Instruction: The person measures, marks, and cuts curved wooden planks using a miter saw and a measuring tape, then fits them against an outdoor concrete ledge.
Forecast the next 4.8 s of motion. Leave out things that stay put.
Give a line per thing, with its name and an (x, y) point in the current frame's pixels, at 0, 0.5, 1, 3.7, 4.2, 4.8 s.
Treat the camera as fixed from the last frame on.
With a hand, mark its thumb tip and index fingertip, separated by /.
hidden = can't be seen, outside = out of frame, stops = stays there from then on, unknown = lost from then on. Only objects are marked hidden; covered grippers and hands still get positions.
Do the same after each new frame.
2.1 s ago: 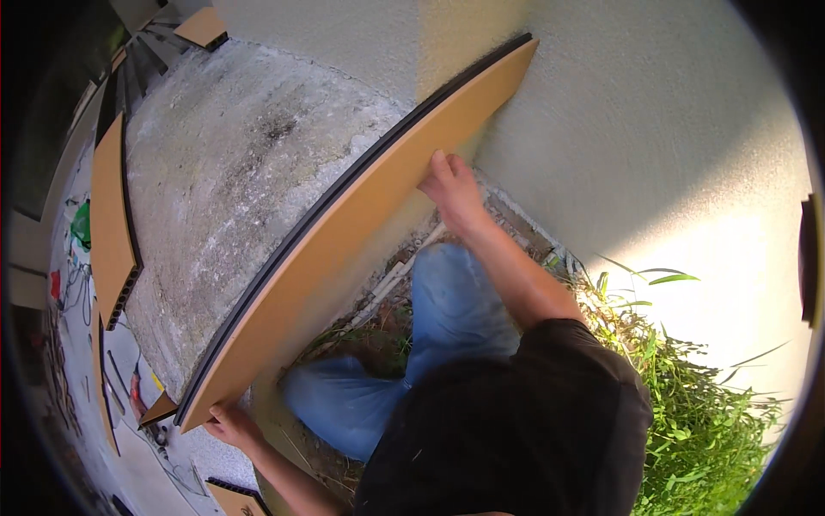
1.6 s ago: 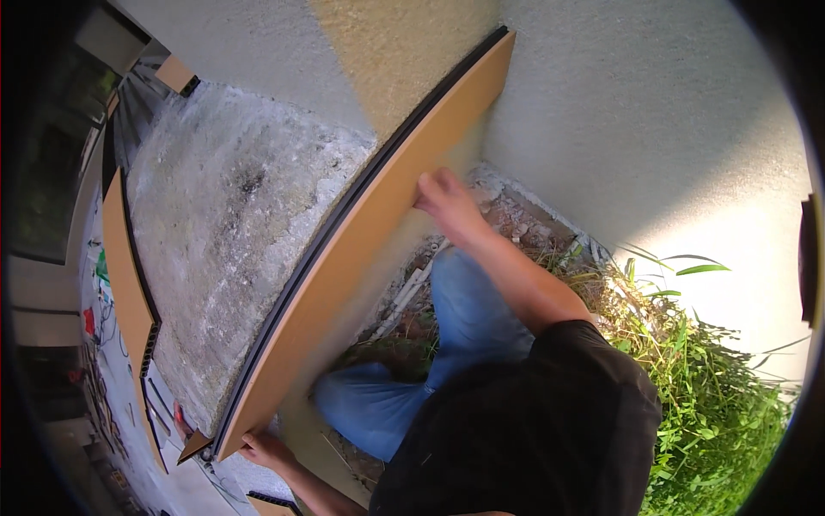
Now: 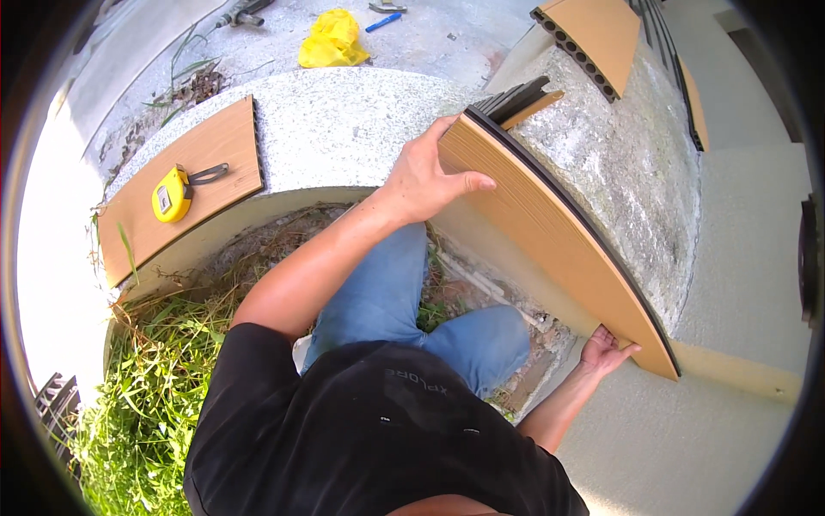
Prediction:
long tan composite plank: (557, 235) (559, 236) (554, 236) hidden (785, 278) (795, 261)
small angled plank offcut with dark ribbed back: (518, 104) (518, 104) (518, 104) (483, 120) (480, 136) (479, 125)
left hand: (490, 185)/(469, 121) (488, 180)/(472, 134) (492, 183)/(471, 124) (466, 153)/(468, 94) (467, 164)/(469, 96) (469, 154)/(467, 91)

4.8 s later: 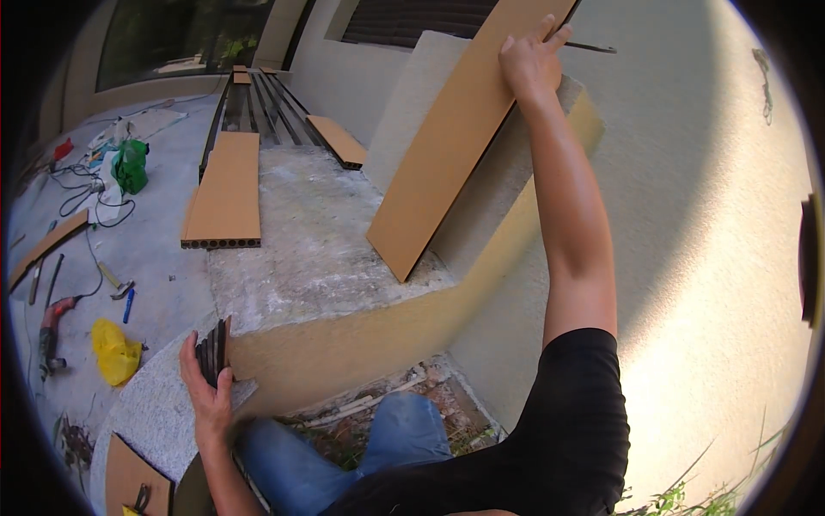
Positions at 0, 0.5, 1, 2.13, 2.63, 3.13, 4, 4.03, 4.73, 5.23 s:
long tan composite plank: (462, 126) (417, 202) stops
blue marker pen: (129, 304) (129, 304) hidden (135, 304) (139, 284) (176, 275) (339, 241) (336, 240) (333, 243) (326, 248)
left hand: (228, 369)/(194, 335) (229, 362)/(196, 328) (116, 242)/(113, 246) (135, 321)/(134, 321) (127, 286)/(126, 284) unknown
right hand: (508, 36)/(558, 24) (389, 151)/(387, 117) (299, 309)/(294, 284) (320, 327)/(321, 296) (304, 315)/(304, 286) (286, 314)/(287, 275) (327, 257)/(330, 240) (326, 257)/(330, 241) (325, 260)/(329, 246) (323, 263)/(326, 250)

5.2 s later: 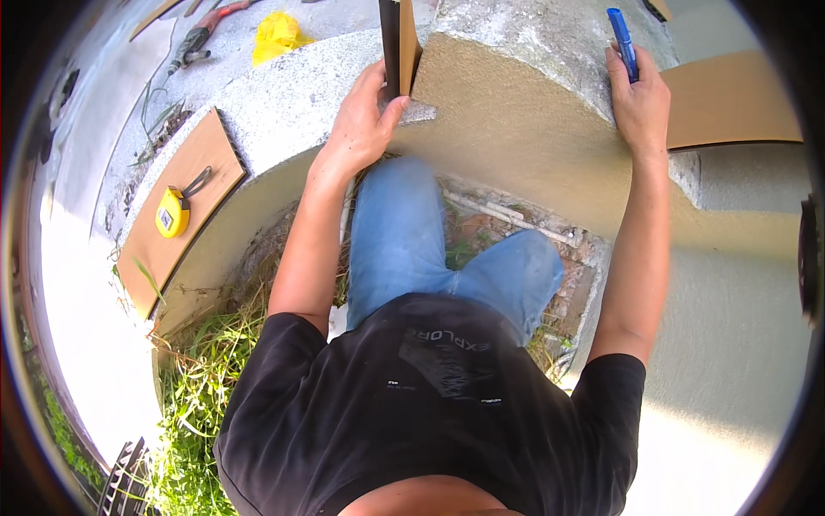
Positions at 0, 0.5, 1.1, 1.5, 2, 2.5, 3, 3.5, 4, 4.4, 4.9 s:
long tan composite plank: (737, 101) (737, 101) (737, 101) (761, 136) (664, 265) (577, 221) (546, 187) (539, 154) (539, 139) (530, 124) (531, 136)
small angled plank offcut with dark ribbed back: (400, 46) (415, 38) (404, 44) (410, 42) (415, 41) (418, 14) stops
blue marker pen: (623, 43) (659, 59) hidden hidden (738, 445) (662, 353) (595, 268) (569, 224) (572, 208) (581, 192) (577, 198)
left hand: (407, 103)/(394, 63) (408, 91)/(404, 50) (384, 87)/(391, 63) (380, 88)/(389, 65) (380, 88)/(396, 64) (329, 67)/(393, 74) (361, 111)/(363, 81) (341, 98)/(339, 73) (326, 91)/(330, 70) (333, 82)/(333, 58) (388, 98)/(361, 64)
right hand: (609, 52)/(617, 46) (634, 60)/(643, 55) unknown

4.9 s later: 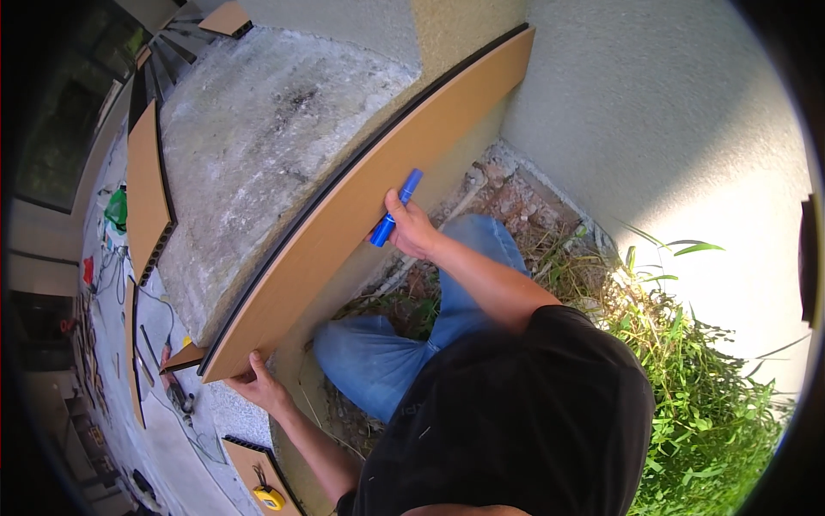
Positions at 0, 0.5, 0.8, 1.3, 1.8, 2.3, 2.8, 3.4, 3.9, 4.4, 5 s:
long tan composite plank: (346, 206) (352, 224) (340, 220) (355, 198) (353, 190) (356, 210) (364, 201) (358, 202) (368, 185) (368, 219) (322, 223)
blue marker pen: (397, 208) (402, 203) (413, 190) (399, 194) (390, 202) (398, 207) (470, 133) (470, 131) (469, 135) (489, 152) (243, 136)
left hand: (254, 350)/(228, 351) (260, 348)/(233, 353) (263, 340)/(231, 349) (258, 335)/(223, 348) (249, 340)/(219, 352) (255, 338)/(222, 355) (255, 335)/(225, 351) (251, 338)/(218, 356) (249, 340)/(218, 357) (261, 330)/(227, 344) (272, 316)/(232, 343)
right hand: (393, 190)/(369, 192) (396, 184)/(375, 192) (407, 170)/(390, 174) (387, 182)/(391, 210) (379, 190)/(372, 213) (387, 196)/(374, 213) (471, 117)/(449, 123) (461, 113)/(443, 125) (460, 117)/(447, 134) (485, 130)/(466, 152) (248, 130)/(208, 133)

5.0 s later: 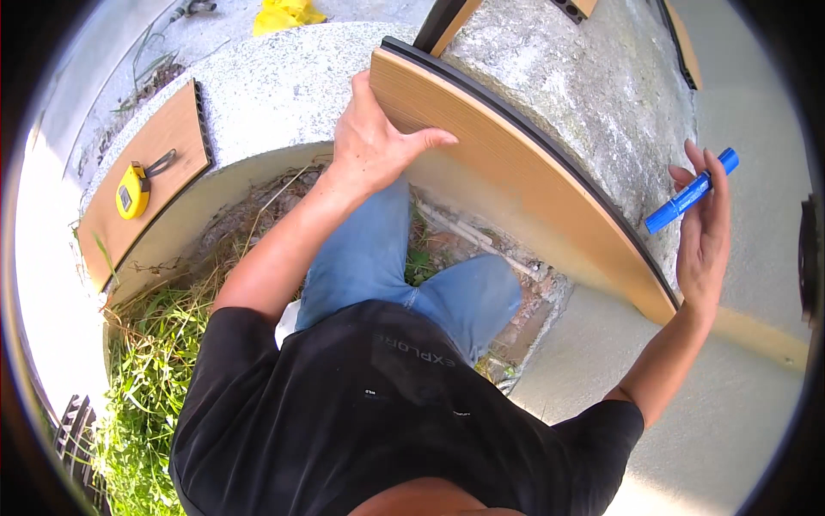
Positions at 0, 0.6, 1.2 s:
blue marker pen: (692, 191) (666, 112) (655, 103)
right hand: (694, 198)/(703, 155) (663, 128)/(668, 99) (649, 108)/(653, 91)

